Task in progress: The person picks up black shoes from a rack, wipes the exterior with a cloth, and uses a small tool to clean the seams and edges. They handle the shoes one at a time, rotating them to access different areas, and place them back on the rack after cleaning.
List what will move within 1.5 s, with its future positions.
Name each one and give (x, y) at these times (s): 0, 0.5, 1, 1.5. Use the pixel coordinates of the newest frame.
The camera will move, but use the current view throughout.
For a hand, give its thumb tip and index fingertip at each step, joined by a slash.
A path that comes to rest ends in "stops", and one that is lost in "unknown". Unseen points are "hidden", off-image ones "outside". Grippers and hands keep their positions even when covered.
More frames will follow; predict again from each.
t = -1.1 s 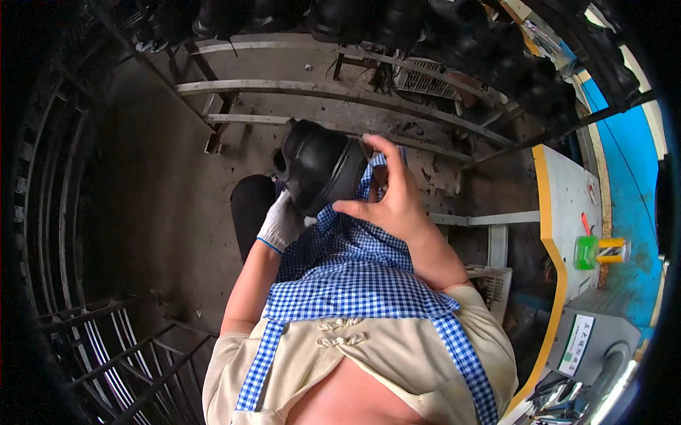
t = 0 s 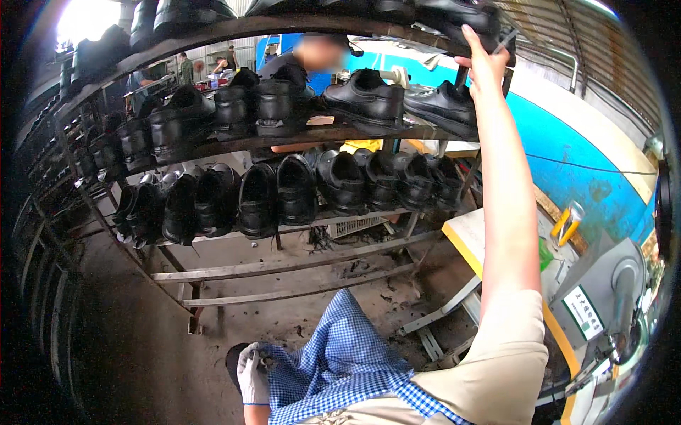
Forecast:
black leather shoe: (460, 18) (401, 12) hidden hidden
black leather shoe: hidden (448, 15) (412, 2) (369, 233)
small dark wiping cloth: (265, 359) (260, 363) (259, 366) (251, 346)
small thin metal tool: (504, 42) (431, 15) (458, 14) (476, 237)
left hand: (254, 351)/(256, 346) (250, 354)/(250, 348) (248, 359)/(248, 352) (241, 343)/(243, 331)
right hand: (466, 27)/(481, 30) (388, 21)/(433, 11) (417, 3)/(435, 6) (447, 249)/(440, 209)

